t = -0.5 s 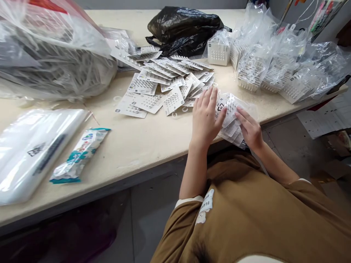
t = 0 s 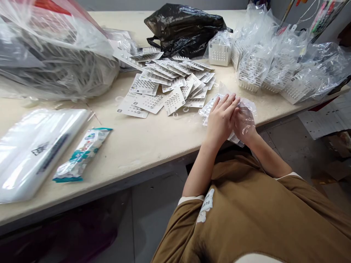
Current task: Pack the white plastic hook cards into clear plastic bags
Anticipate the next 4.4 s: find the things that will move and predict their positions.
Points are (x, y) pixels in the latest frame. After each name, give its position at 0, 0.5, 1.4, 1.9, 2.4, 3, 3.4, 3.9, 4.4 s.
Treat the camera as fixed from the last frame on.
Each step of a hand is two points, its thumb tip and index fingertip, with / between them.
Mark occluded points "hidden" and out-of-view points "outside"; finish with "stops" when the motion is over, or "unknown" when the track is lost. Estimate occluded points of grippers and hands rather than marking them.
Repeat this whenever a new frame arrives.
clear plastic bag of white hook cards: (230, 117) (228, 116) (217, 83) (213, 103) (215, 110) (213, 110) (210, 111) (208, 107) (212, 108)
left hand: (236, 108)/(242, 98) (232, 105)/(233, 92) (200, 73)/(203, 71) (192, 79)/(199, 76) (198, 110)/(206, 100) (208, 118)/(204, 103) (233, 131)/(230, 130) (231, 130)/(229, 130) (222, 114)/(215, 111)

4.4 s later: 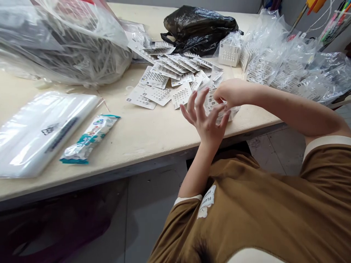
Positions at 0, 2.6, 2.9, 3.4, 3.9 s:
clear plastic bag of white hook cards: (219, 104) (224, 104) (223, 104) (223, 103) (235, 110)
left hand: (230, 111)/(223, 107) (204, 109)/(205, 106) (202, 109)/(205, 107) (203, 109)/(197, 101) (228, 126)/(210, 101)

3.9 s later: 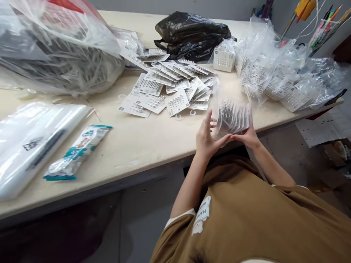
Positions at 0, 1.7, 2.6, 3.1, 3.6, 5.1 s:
clear plastic bag of white hook cards: (232, 115) (225, 110) (223, 111) (231, 113) (233, 109) (231, 105)
left hand: (226, 132)/(206, 108) (209, 109)/(203, 102) (200, 110)/(206, 105) (215, 128)/(222, 123) (220, 111)/(218, 108) (219, 82)/(216, 75)
right hand: (231, 134)/(249, 107) (248, 93)/(229, 100) unknown

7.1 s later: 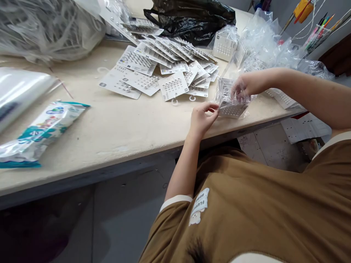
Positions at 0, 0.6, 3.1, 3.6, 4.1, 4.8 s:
clear plastic bag of white hook cards: (232, 99) (231, 99) (229, 105) (228, 104) (228, 105) (229, 107)
left hand: (218, 110)/(219, 109) (221, 111)/(222, 113) (209, 106)/(212, 106) (206, 104)/(210, 104) stops
right hand: (240, 98)/(232, 101) (241, 105)/(239, 108) (230, 113)/(229, 108) (232, 111)/(225, 99) (223, 114)/(216, 99) (216, 112)/(217, 104)

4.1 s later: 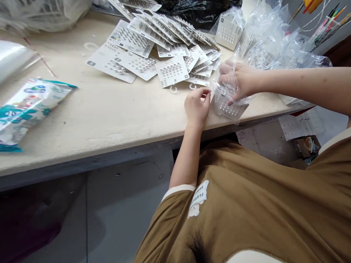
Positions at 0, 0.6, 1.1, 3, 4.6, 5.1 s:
clear plastic bag of white hook cards: (230, 96) (231, 99) (233, 100) (230, 97) (224, 94) (221, 91)
left hand: (208, 94)/(212, 94) (207, 94)/(211, 93) (206, 93)/(209, 94) (204, 71)/(206, 76) (193, 68)/(202, 68) (202, 75)/(201, 79)
right hand: (225, 105)/(218, 89) (218, 103)/(219, 95) (221, 95)/(214, 92) unknown

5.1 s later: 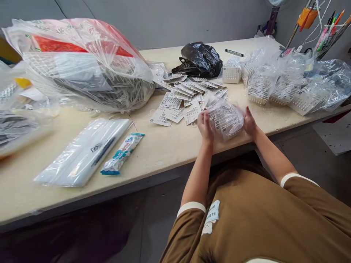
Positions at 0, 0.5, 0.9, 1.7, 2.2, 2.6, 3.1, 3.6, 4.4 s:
clear plastic bag of white hook cards: (226, 119) (227, 118) (229, 118) (229, 120) (229, 120) (229, 120) (230, 121) (226, 115) (217, 118)
packed clear bag of cards: (259, 87) (259, 87) (259, 87) (259, 87) (259, 87) (259, 87) (259, 87) (259, 87) (267, 80)
left hand: (207, 113)/(210, 113) (207, 105)/(208, 107) (210, 104)/(207, 102) (207, 107)/(217, 108) (209, 103)/(212, 109) (210, 102)/(211, 108) (217, 105)/(211, 94) (215, 104)/(216, 107) (208, 110)/(209, 111)
right hand: (247, 106)/(231, 106) (243, 110)/(241, 105) (245, 102)/(247, 103) (246, 103)/(228, 108) (241, 112)/(239, 101) (244, 104)/(247, 106) (243, 101)/(241, 99) (252, 102)/(250, 96) (265, 97)/(259, 88)

